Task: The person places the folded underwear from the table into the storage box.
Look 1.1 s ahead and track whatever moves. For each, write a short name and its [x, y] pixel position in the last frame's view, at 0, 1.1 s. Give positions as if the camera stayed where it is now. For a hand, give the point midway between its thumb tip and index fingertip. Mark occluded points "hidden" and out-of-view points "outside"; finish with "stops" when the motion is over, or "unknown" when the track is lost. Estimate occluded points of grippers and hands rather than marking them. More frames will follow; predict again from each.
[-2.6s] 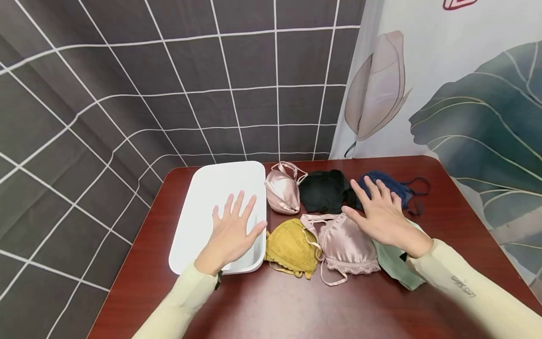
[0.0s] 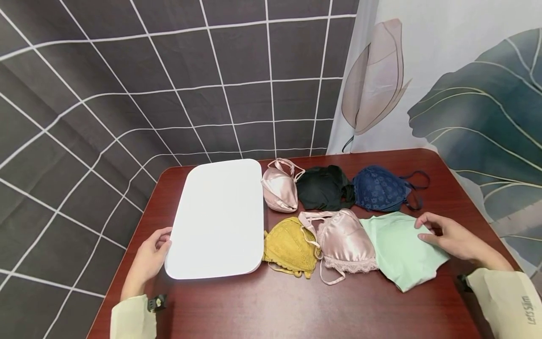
mint green bra: [403, 248] [396, 196]
right hand: [423, 232] [429, 179]

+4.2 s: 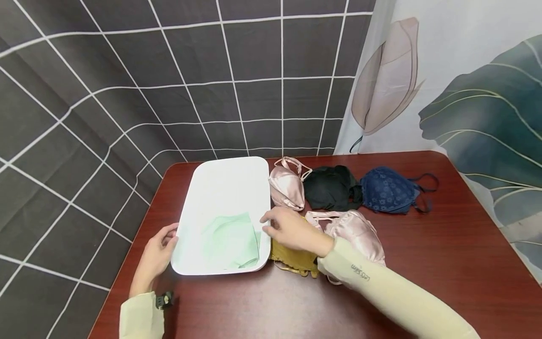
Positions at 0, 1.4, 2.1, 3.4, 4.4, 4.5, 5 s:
pink satin bra with lace trim: [356, 234] [356, 234] [356, 234] [352, 241] [336, 190] [329, 186] [290, 174]
right hand: [265, 226] [375, 211] [370, 222] [366, 231] [356, 188] [349, 183] [307, 170]

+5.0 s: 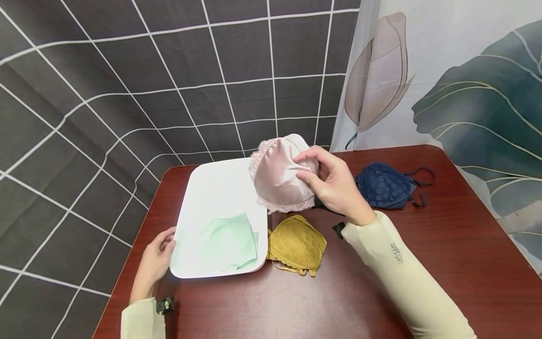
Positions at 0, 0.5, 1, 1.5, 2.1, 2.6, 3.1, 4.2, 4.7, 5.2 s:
pink satin bra with lace trim: [283, 174] [235, 193] [220, 237] [225, 245] stops
right hand: [300, 169] [246, 191] [225, 227] [234, 237] [237, 228] [272, 202] [308, 213] [306, 230] stops

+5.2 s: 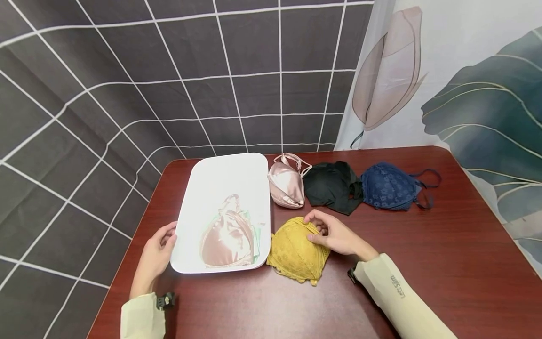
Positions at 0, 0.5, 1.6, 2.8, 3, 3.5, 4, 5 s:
mustard yellow lace bra: [299, 248] [300, 236] [261, 197] [222, 239] stops
right hand: [309, 232] [315, 227] [283, 192] [236, 230] [241, 228] [268, 211] [299, 198] [333, 193]

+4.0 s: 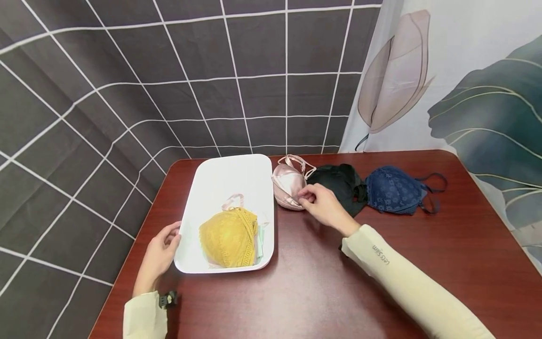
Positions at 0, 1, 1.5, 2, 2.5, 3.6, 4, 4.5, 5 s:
navy blue lace bra: [395, 190] [395, 190] [395, 190] [395, 190] [395, 190] [389, 192] [389, 191] [394, 174] [375, 157]
right hand: [303, 199] [337, 195] [366, 184] unknown

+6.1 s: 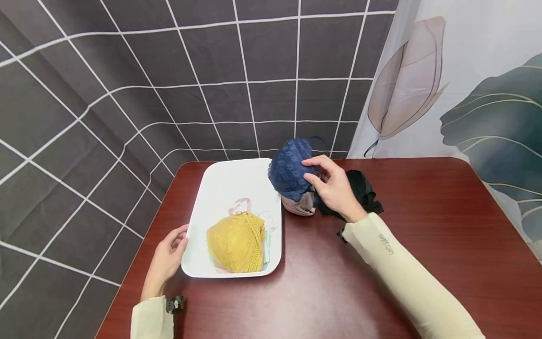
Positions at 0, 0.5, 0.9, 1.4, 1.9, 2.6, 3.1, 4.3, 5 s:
navy blue lace bra: [292, 169] [251, 177] [243, 192] [245, 193] stops
black bra: [359, 191] [359, 191] [359, 191] [359, 191] [359, 191] [359, 191] [359, 191] [349, 195] [347, 158]
right hand: [307, 170] [257, 182] [247, 194] [253, 193] [281, 177] [355, 173] [365, 184] [349, 183] [347, 154]

